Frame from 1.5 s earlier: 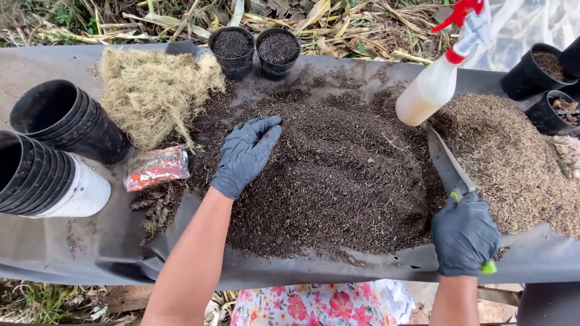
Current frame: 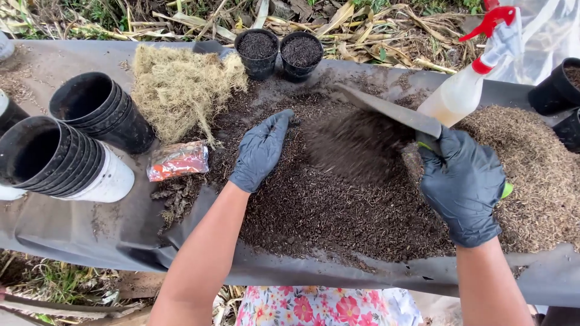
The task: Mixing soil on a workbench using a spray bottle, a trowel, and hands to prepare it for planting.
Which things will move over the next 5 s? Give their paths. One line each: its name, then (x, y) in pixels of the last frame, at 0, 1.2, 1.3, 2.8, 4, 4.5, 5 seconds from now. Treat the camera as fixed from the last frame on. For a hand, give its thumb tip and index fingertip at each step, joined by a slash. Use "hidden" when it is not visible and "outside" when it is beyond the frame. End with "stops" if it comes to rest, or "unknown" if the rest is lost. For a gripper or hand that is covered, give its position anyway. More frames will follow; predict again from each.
metal trowel with green-tipped handle: (417, 125) (391, 186) (408, 189) (429, 160) (413, 151) stops
left hand: (287, 119)/(290, 110) (285, 125)/(298, 119) (284, 126)/(296, 116) (287, 125)/(302, 114) (272, 164)/(231, 143) (305, 106)/(311, 92) (308, 169)/(320, 156)
right hand: (423, 147)/(427, 124) (421, 204)/(401, 172) (420, 203)/(420, 178) (433, 171)/(437, 154) (419, 165)/(419, 150) stops

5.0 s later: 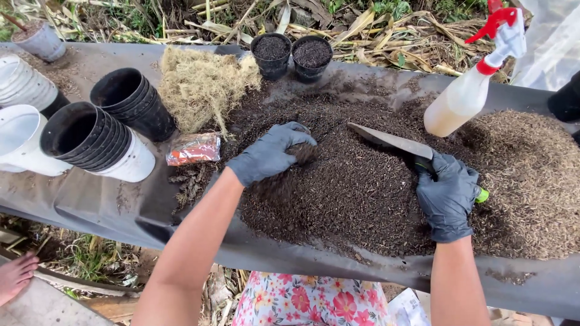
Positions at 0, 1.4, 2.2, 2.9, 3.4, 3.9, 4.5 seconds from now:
metal trowel with green-tipped handle: (416, 151) (405, 109) (431, 119) (466, 168) (366, 171) (354, 201) (333, 256)
pile of dark potting soil: (340, 181) (342, 181) (343, 181) (345, 182) (339, 176) (343, 172) (354, 177)
left hand: (307, 162)/(319, 150) (286, 122)/(290, 109) (280, 132)/(289, 115) (281, 132)/(291, 114) (301, 135)/(295, 112) (279, 119)/(289, 108) (271, 115)/(292, 110)
right hand: (418, 164)/(422, 152) (414, 116)/(419, 116) (455, 125)/(437, 110) (482, 191)/(481, 174) (372, 187)/(381, 177) (375, 211)/(371, 193) (353, 276)/(363, 253)

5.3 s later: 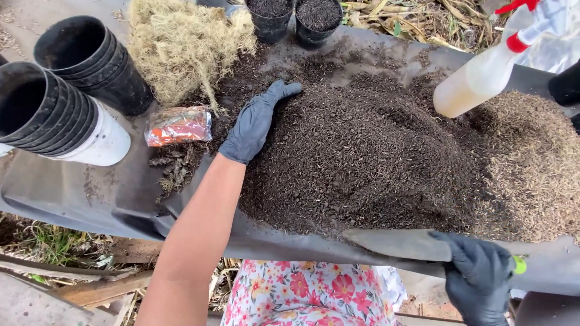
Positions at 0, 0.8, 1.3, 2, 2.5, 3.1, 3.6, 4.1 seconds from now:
metal trowel with green-tipped handle: (426, 246) (464, 135) (449, 137) (446, 138) (449, 138) (446, 140) (455, 109) (357, 74)
pile of dark potting soil: (355, 156) (344, 161) (359, 165) (361, 161) (352, 159) (344, 158) stops
left hand: (278, 82)/(303, 86) (283, 98)/(296, 88) (352, 135)/(329, 82) (333, 141)/(328, 87) (315, 188)/(294, 121) (294, 85)/(290, 68) (271, 83)/(282, 72) (283, 81)/(277, 66)
right hand: (450, 254)/(440, 229) (467, 150)/(472, 148) (458, 157)/(456, 145) (450, 155)/(455, 142) (452, 156)/(453, 139) (451, 156)/(450, 145) (462, 122)/(466, 135) (366, 83)/(362, 73)

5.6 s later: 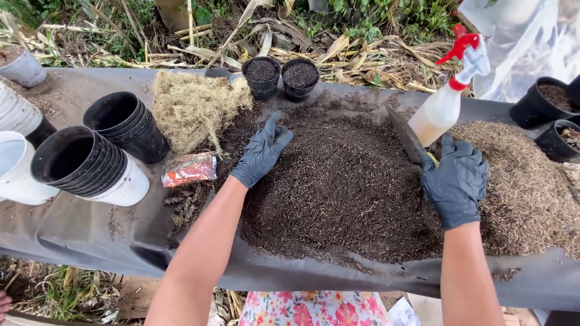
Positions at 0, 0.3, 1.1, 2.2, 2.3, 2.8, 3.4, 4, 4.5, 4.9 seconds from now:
left hand: (290, 134)/(281, 112) (336, 198)/(333, 116) (321, 128)/(326, 107) (303, 129)/(316, 123) (313, 150)/(314, 119) (327, 171)/(324, 131) (297, 153)/(309, 135) (303, 129)/(295, 106) (291, 118)/(289, 119) (302, 120)/(302, 118)
right hand: (419, 150)/(443, 140) (335, 188)/(359, 128) (360, 118)/(361, 110) (352, 147)/(360, 116) (347, 160)/(353, 120) (309, 168)/(317, 130) (345, 139)/(351, 131) (323, 146)/(325, 123) (298, 138)/(303, 124) (336, 131)/(331, 108)

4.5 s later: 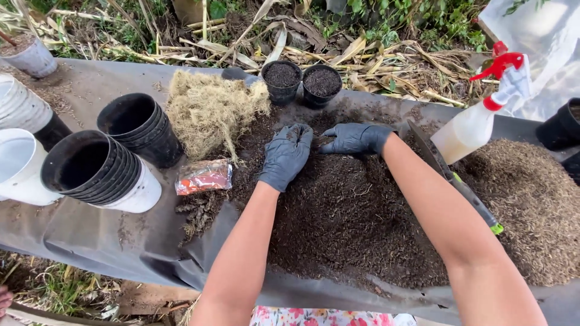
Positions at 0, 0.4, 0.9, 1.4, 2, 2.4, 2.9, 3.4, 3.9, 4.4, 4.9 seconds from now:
left hand: (310, 130)/(307, 130) (323, 134)/(321, 131) (350, 228)/(357, 139) (345, 186)/(344, 142) (342, 192)/(333, 146) (329, 218)/(334, 137) (334, 151)/(345, 130) (344, 167)/(326, 142) (342, 170)/(339, 134) (314, 155)/(314, 142) (322, 143)/(309, 132)
right hand: (317, 151)/(320, 135) (361, 151)/(355, 125) (353, 216)/(364, 141) (362, 176)/(370, 139) (372, 196)/(380, 140) (374, 224)/(375, 157) (381, 172)/(369, 138) (345, 154)/(358, 127) (371, 164)/(353, 140) (372, 177)/(370, 156) (434, 194)/(451, 181)

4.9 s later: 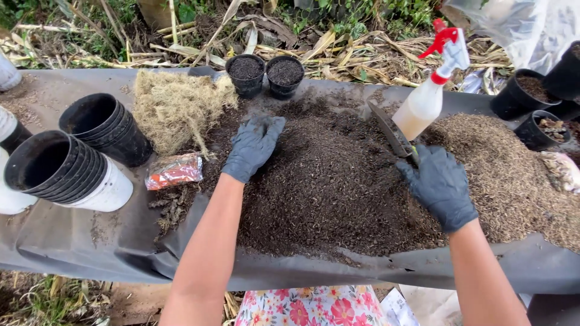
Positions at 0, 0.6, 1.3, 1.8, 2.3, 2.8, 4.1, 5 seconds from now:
metal trowel with green-tipped handle: (409, 151) (404, 148) (325, 115) (359, 104) (355, 133) (352, 146) (361, 247) (408, 158)
left hand: (287, 127)/(277, 119) (260, 129)/(255, 113) (269, 136)/(260, 126) (257, 118)/(256, 116) (268, 134)/(268, 132) (273, 129)/(284, 115) (242, 124)/(248, 113) (238, 123)/(246, 114)
right hand: (395, 165)/(410, 152) (416, 156)/(428, 163) (345, 125)/(338, 113) (375, 117)/(373, 98) (370, 143)/(370, 130) (386, 154)/(370, 135) (384, 259)/(386, 238) (412, 175)/(424, 171)

